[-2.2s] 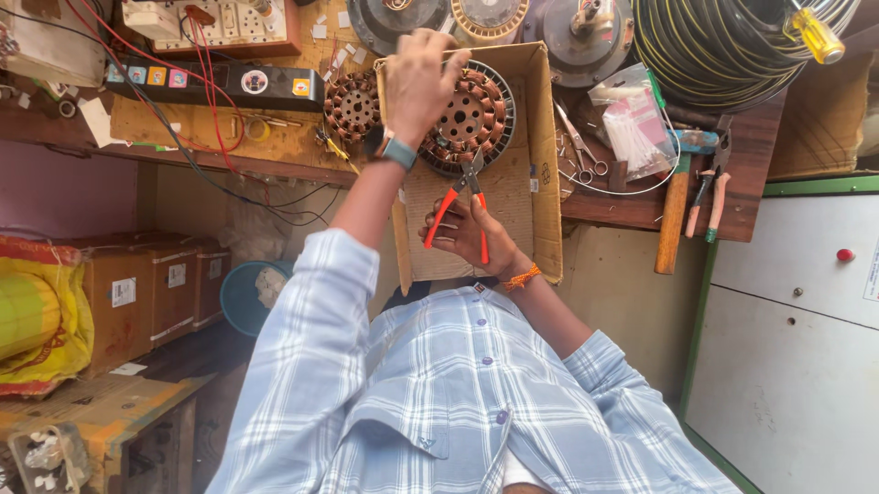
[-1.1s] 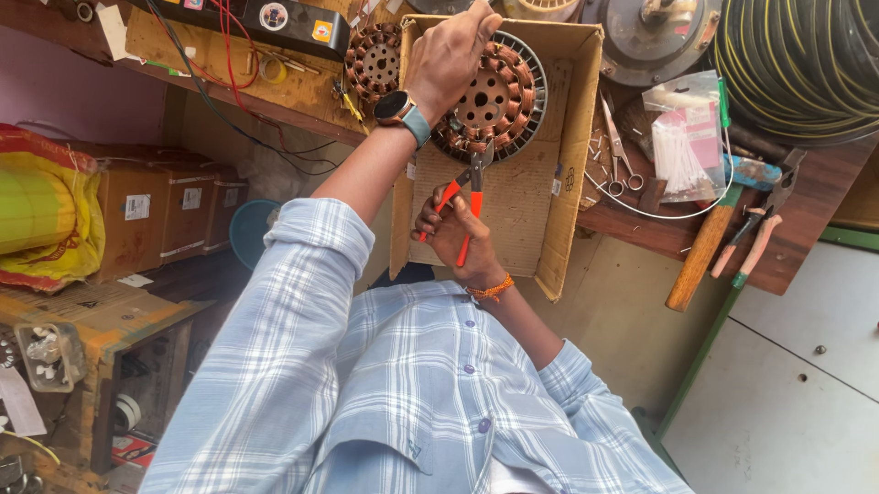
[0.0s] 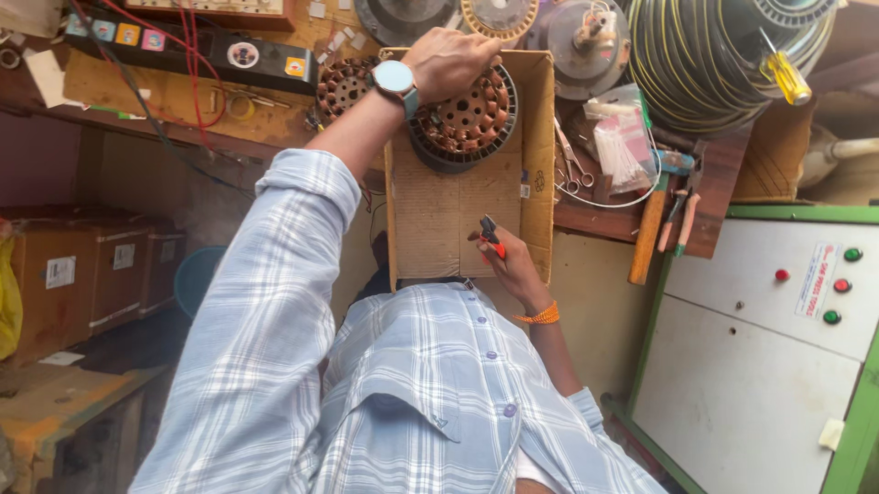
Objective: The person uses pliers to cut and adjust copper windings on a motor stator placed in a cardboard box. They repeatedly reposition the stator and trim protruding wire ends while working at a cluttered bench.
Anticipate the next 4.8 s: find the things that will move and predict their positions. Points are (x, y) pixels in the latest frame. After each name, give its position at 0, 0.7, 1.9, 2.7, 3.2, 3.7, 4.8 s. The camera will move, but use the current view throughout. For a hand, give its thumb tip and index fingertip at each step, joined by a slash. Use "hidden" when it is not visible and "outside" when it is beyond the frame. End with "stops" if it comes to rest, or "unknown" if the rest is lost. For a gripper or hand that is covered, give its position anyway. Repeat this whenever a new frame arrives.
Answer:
red-handled cutting pliers: (492, 237) (535, 195) (485, 200) (457, 194) (455, 203) (465, 199) (470, 193)
copper-wound motor stator: (463, 106) (462, 108) (462, 108) (454, 119) (456, 129) (454, 118) (460, 109)
left hand: (486, 51)/(484, 51) (474, 97)/(477, 95) (450, 188)/(437, 201) (478, 55)/(465, 61) (476, 67)/(464, 63) (477, 54)/(463, 58) (452, 37)/(446, 26)
right hand: (479, 244)/(477, 239) (556, 194)/(529, 202) (512, 209)/(491, 207) (484, 197)/(467, 210) (475, 203)/(468, 201) (486, 197)/(472, 212) (488, 180)/(477, 194)

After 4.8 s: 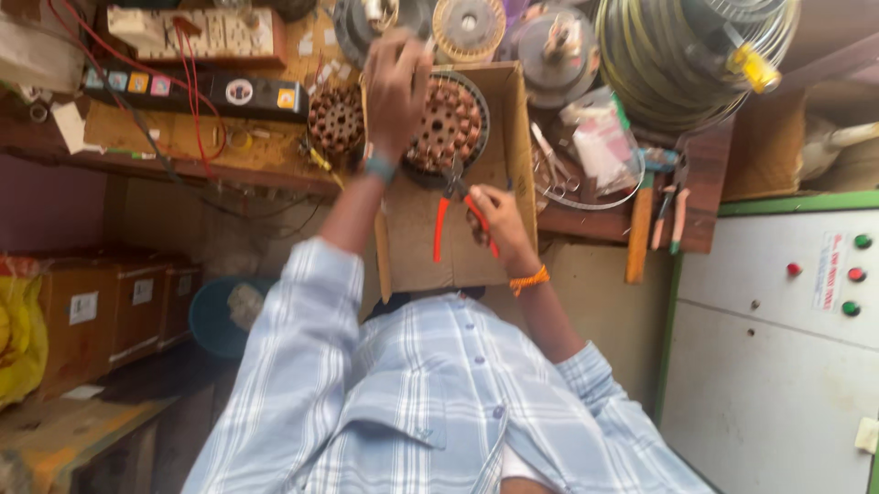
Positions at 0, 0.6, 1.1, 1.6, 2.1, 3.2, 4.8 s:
red-handled cutting pliers: (457, 204) (460, 197) (449, 201) (453, 208) (455, 207) (472, 203) (483, 179)
left hand: (425, 59)/(419, 50) (450, 251)/(436, 253) (428, 195)/(418, 211) (424, 69)/(422, 81) (428, 67)/(424, 70) (434, 68)/(432, 67) unknown
right hand: (474, 190)/(465, 205) (476, 204)/(462, 188) (455, 210)/(422, 216) (450, 222)/(432, 230) (452, 223)/(437, 227) (471, 217)/(466, 204) (471, 182)/(474, 172)

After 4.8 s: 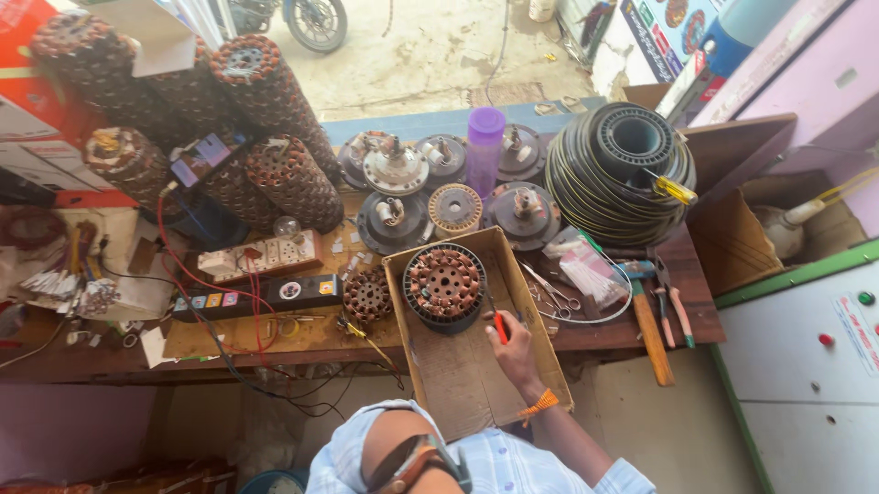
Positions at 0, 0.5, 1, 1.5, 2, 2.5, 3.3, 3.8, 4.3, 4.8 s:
red-handled cutting pliers: (499, 322) (520, 308) (524, 310) (496, 322) (454, 331) (480, 342) hidden hidden hidden (689, 323)
right hand: (489, 327)/(490, 318) (505, 320)/(502, 312) (506, 321)/(500, 315) (505, 325)/(499, 314) (479, 338)/(474, 324) (503, 354)/(493, 340) (772, 448)/(810, 398) outside/(806, 479) outside/(784, 479) (685, 381)/(702, 338)

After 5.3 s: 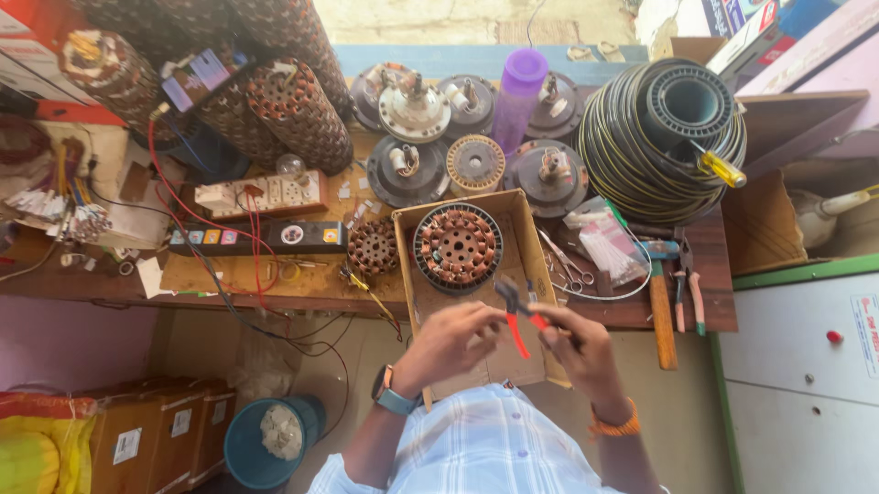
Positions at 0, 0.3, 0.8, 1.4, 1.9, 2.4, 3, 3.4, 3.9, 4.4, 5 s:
red-handled cutting pliers: (519, 314) (513, 329) (505, 326) (495, 312) (487, 326) (481, 324) (473, 328) (478, 322) (482, 319) (468, 325) (469, 328)
left hand: (498, 339)/(500, 320) (425, 254)/(419, 250) (438, 240)/(421, 217) (453, 203)/(443, 203) (469, 221)/(467, 213) stops
right hand: (548, 331)/(536, 309) (534, 341)/(522, 315) (519, 335)/(510, 320) (508, 321)/(499, 307) (505, 333)/(491, 326) (494, 326)/(488, 327) (487, 330)/(477, 333) (487, 327)/(486, 307) (491, 323)/(489, 292) (469, 332)/(481, 299) (475, 341)/(450, 353)

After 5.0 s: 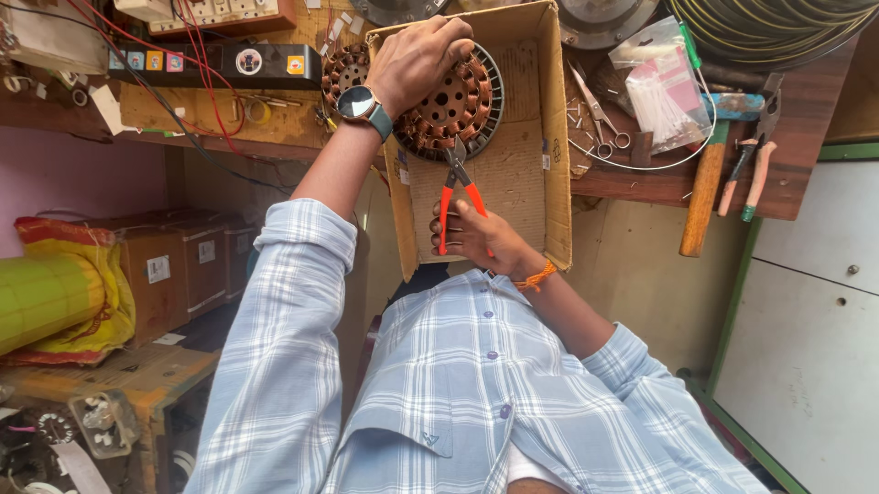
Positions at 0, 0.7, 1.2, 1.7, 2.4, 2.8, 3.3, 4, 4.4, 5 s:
red-handled cutting pliers: (459, 185) (487, 169) (517, 158) (553, 183) (502, 166) (476, 178) (497, 173) (483, 185) (471, 184) (469, 175)
copper-wound motor stator: (442, 99) (470, 74) (469, 79) (439, 96) (439, 96) (441, 99) (437, 110) (435, 113) (436, 107) (436, 105)
left hand: (470, 42)/(463, 32) (507, 10)/(497, 3) (504, 20)/(485, 10) (484, 137)/(493, 133) (465, 188)/(457, 215) outside outside/(452, 16) (506, 7)/(485, 17) outside/(483, 12) (440, 38)/(426, 41)
right hand: (463, 201)/(436, 211) (476, 201)/(476, 204) (520, 177)/(512, 164) (543, 197)/(522, 194) (534, 181)/(529, 157) (509, 191)/(497, 174) (528, 191)/(516, 173) (515, 202)/(503, 183) (505, 201)/(491, 184) (503, 190)/(488, 174)

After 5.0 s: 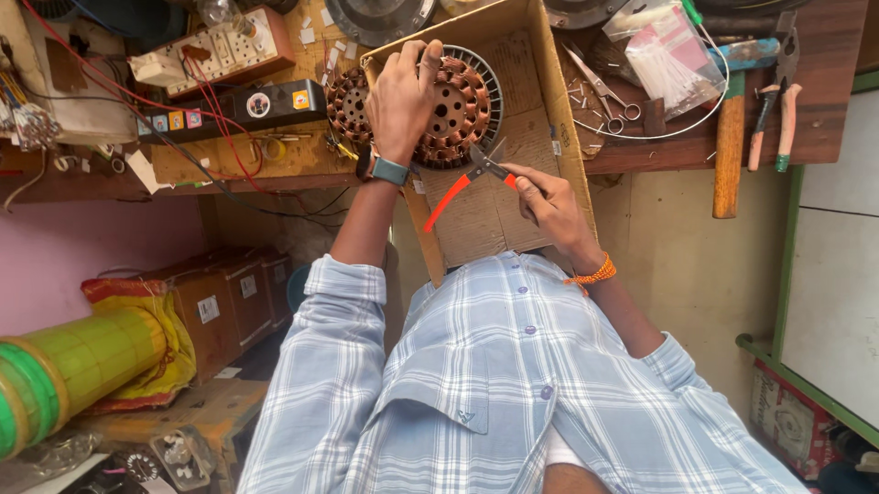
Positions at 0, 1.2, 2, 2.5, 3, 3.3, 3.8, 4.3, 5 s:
red-handled cutting pliers: (483, 172) (488, 170) (483, 167) (488, 182) (477, 178) (477, 171) (482, 172) (499, 162) (479, 181)
left hand: (435, 46)/(422, 51) (476, 62)/(432, 42) (434, 8)/(410, 17) (447, 53)/(440, 77) (485, 28)/(463, 56) (492, 19)/(469, 42) (436, 152)/(423, 162) (493, 229)/(487, 247) (422, 69)/(406, 71)
right hand: (519, 181)/(502, 168) (527, 174)/(506, 173) (516, 168)/(494, 177) (504, 185)/(510, 177) (499, 188)/(498, 168) (500, 180)/(502, 167) (516, 195)/(505, 172) (517, 182)/(507, 172) (482, 197)/(462, 208)

